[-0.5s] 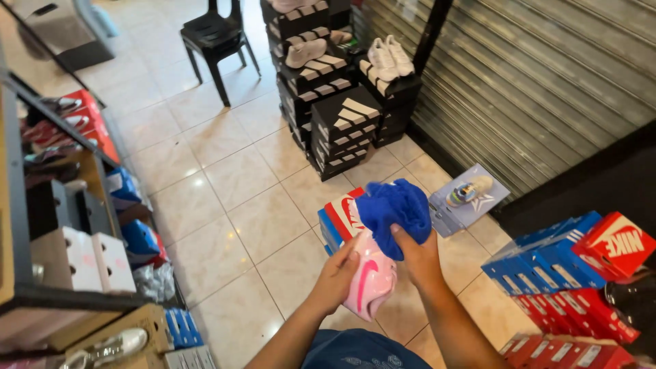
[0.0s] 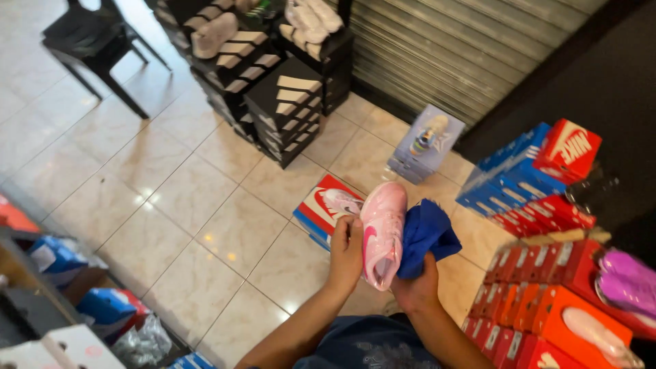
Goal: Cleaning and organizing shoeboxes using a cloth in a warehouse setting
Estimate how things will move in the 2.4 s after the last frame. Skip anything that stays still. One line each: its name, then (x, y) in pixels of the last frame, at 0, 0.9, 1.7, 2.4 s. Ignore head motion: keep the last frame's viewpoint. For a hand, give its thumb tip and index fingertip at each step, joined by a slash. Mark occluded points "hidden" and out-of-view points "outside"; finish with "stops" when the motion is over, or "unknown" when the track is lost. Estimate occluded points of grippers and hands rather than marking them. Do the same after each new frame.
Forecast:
pink Nike sneaker: (382, 235) (622, 109) (626, 102) (631, 76)
blue cloth: (426, 236) (579, 174) (629, 124) outside
small red Nike shoebox: (567, 151) (567, 151) (567, 151) (617, 31)
left hand: (355, 222)/(360, 218) (618, 129)/(616, 96) outside (585, 33)/(582, 25)
right hand: (423, 242)/(416, 245) (561, 186)/(557, 178) (609, 129)/(584, 125) (651, 80)/(632, 81)

